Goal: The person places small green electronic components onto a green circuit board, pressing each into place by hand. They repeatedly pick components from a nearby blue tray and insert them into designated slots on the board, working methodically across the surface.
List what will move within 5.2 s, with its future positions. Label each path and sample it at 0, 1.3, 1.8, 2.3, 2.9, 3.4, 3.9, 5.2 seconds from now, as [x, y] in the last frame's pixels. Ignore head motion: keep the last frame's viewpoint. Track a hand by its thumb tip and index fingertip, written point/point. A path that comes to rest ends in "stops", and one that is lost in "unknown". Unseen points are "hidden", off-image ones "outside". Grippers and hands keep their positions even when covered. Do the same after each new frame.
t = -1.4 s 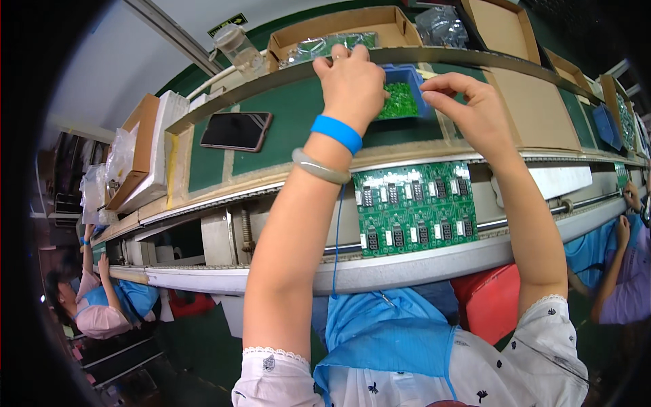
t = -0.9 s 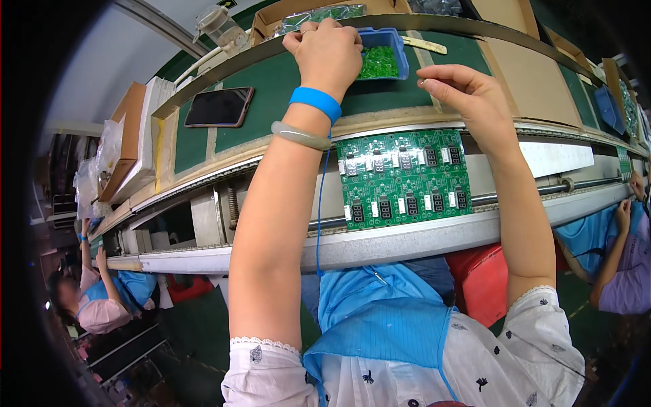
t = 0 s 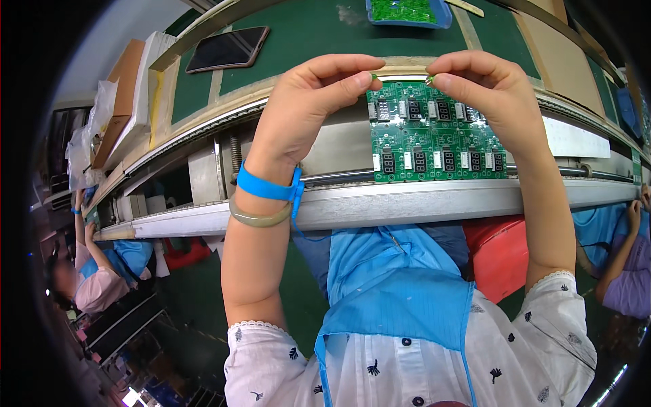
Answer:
small green LED: [429, 79] [427, 92] [423, 102] [419, 105] [418, 106] [420, 106] [422, 108] [431, 106]
small green LED: [373, 76] [376, 85] [377, 87] [381, 86] [383, 86] [383, 86] [381, 84] [392, 106]
left hand: [368, 77]/[376, 66] [367, 87]/[375, 76] [370, 89]/[375, 78] [375, 91]/[380, 78] [375, 89]/[378, 77] [376, 90]/[378, 76] [376, 88]/[378, 75] [386, 109]/[389, 98]
right hand: [437, 80]/[428, 69] [438, 93]/[427, 79] [439, 103]/[424, 89] [435, 104]/[421, 91] [435, 102]/[418, 91] [441, 101]/[421, 82] [438, 103]/[421, 79] [472, 76]/[466, 62]

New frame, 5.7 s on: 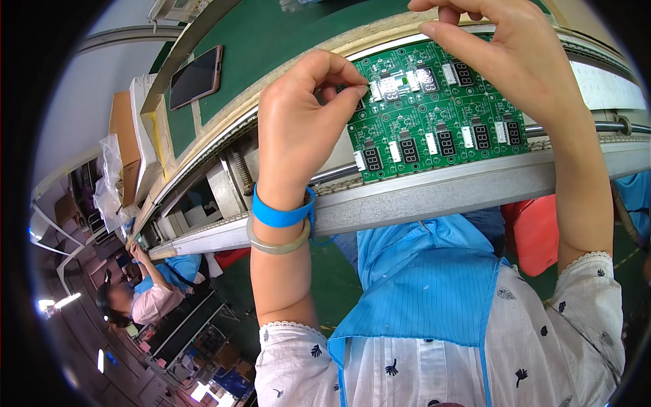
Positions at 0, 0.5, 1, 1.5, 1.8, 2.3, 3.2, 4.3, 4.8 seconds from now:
small green LED: hidden hidden hidden hidden hidden hidden [483, 32] [479, 50] [472, 67]
left hand: [355, 91]/[353, 81] [357, 93]/[354, 84] [357, 94]/[357, 80] outside outside outside [418, 51]/[418, 35] [416, 61]/[415, 46] [414, 61]/[417, 49]
right hand: [437, 25]/[428, 7] [441, 24]/[432, 7] [443, 26]/[435, 12] outside outside outside [494, 37]/[481, 22] [494, 55]/[485, 43] [489, 68]/[484, 59]

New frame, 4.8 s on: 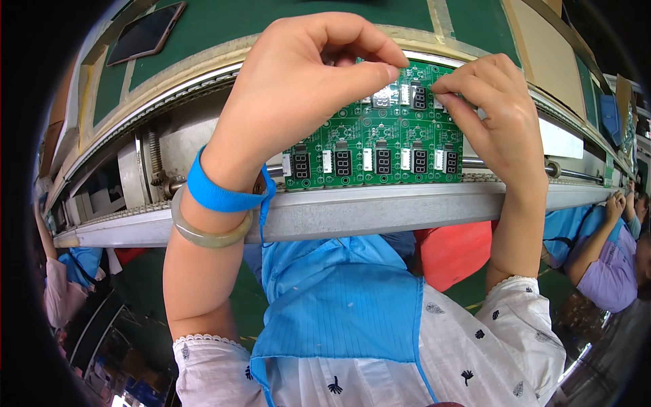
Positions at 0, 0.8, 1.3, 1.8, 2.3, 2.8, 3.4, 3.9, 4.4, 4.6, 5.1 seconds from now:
left hand: [383, 72]/[389, 62] [399, 72]/[403, 65] unknown
right hand: [447, 98]/[446, 90] [448, 97]/[448, 88] [450, 94]/[449, 87] [446, 95]/[448, 86] [439, 96]/[443, 86] [460, 77]/[462, 71] [486, 85]/[483, 83] [493, 86]/[487, 87] [492, 86]/[487, 87] [489, 85]/[486, 85] [474, 84]/[475, 75]

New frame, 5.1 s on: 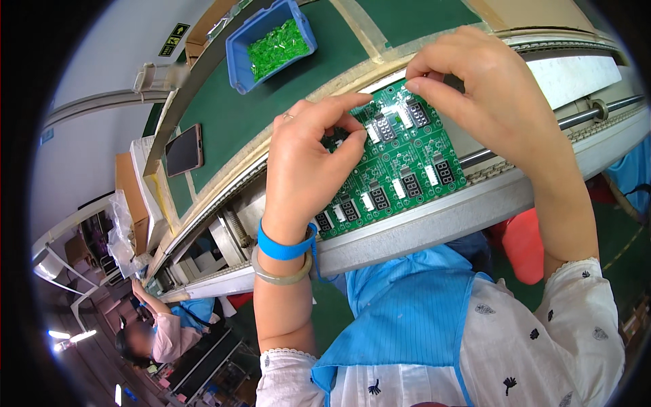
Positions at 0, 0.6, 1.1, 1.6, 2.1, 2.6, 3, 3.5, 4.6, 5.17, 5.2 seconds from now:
small green LED: hidden hidden hidden hidden hidden hidden hidden hidden [432, 81] [438, 98] [437, 98]
left hand: [351, 138]/[363, 100] [355, 139]/[366, 114] [351, 139]/[363, 111] [356, 137]/[367, 110] [358, 140]/[368, 114] [270, 73]/[269, 53] [265, 40]/[265, 35] [254, 37]/[253, 39] [280, 158]/[281, 136] [286, 159]/[288, 138] [286, 159]/[288, 138]
right hand: [424, 86]/[424, 73] [425, 82]/[428, 70] [427, 79]/[429, 69] [428, 77]/[432, 68] [428, 77]/[432, 68] [370, 47]/[372, 40] [289, 23]/[293, 21] [281, 6]/[280, 8] [444, 86]/[431, 75] [448, 94]/[421, 69] [448, 94]/[420, 68]

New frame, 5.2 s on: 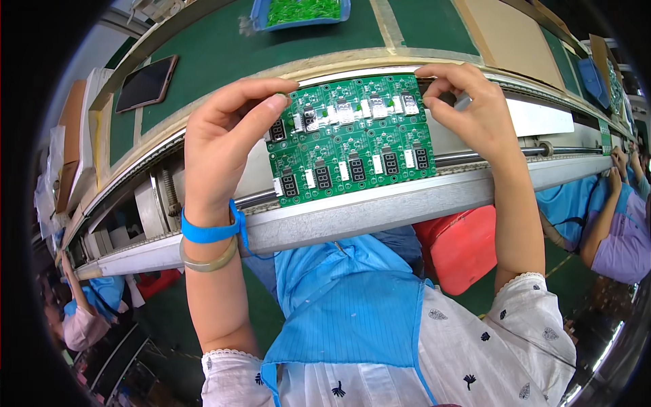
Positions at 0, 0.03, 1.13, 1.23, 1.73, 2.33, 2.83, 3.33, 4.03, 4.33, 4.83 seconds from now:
small green LED: hidden hidden hidden hidden hidden hidden [338, 24] [349, 68] [357, 110] stops
left hand: [277, 104]/[287, 84] [278, 104]/[288, 84] [281, 103]/[290, 82] [282, 102]/[289, 82] [272, 96]/[275, 80] [278, 101]/[284, 87] [279, 103]/[285, 89] [283, 107]/[288, 95] [289, 110]/[286, 100] [285, 107]/[284, 103] [280, 108]/[284, 108]
right hand: [434, 99]/[420, 72] [434, 99]/[419, 72] [431, 97]/[421, 64] [430, 100]/[423, 68] outside outside [327, 28]/[325, 24] [341, 72]/[334, 61] [354, 117]/[348, 107] [347, 116]/[341, 109] [342, 116]/[339, 109]

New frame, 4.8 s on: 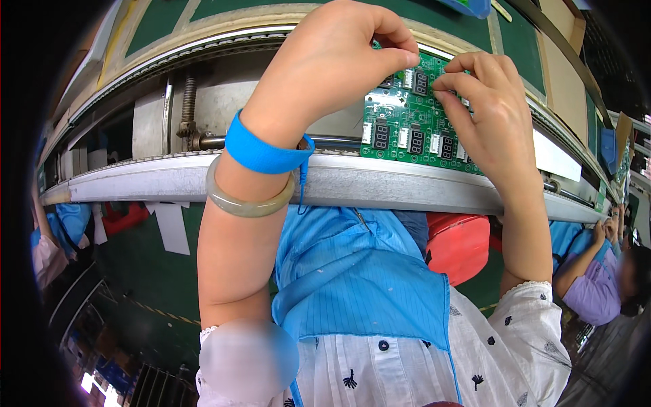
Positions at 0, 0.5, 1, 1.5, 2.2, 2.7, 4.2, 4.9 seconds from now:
small green LED: [419, 58] [419, 57] [419, 57] [417, 55] [400, 73] [394, 83] stops
left hand: [411, 57]/[406, 59] [415, 53]/[406, 55] [417, 52]/[404, 55] [415, 52]/[406, 53] [387, 69]/[386, 56] [384, 83]/[385, 68] [383, 84]/[381, 72] [383, 83]/[385, 75]
right hand: [445, 94]/[446, 87] [445, 90]/[446, 87] [445, 92]/[445, 86] [466, 76]/[470, 69] [495, 68]/[497, 63] [510, 70]/[512, 67] [507, 72]/[504, 70] [503, 72]/[498, 69]

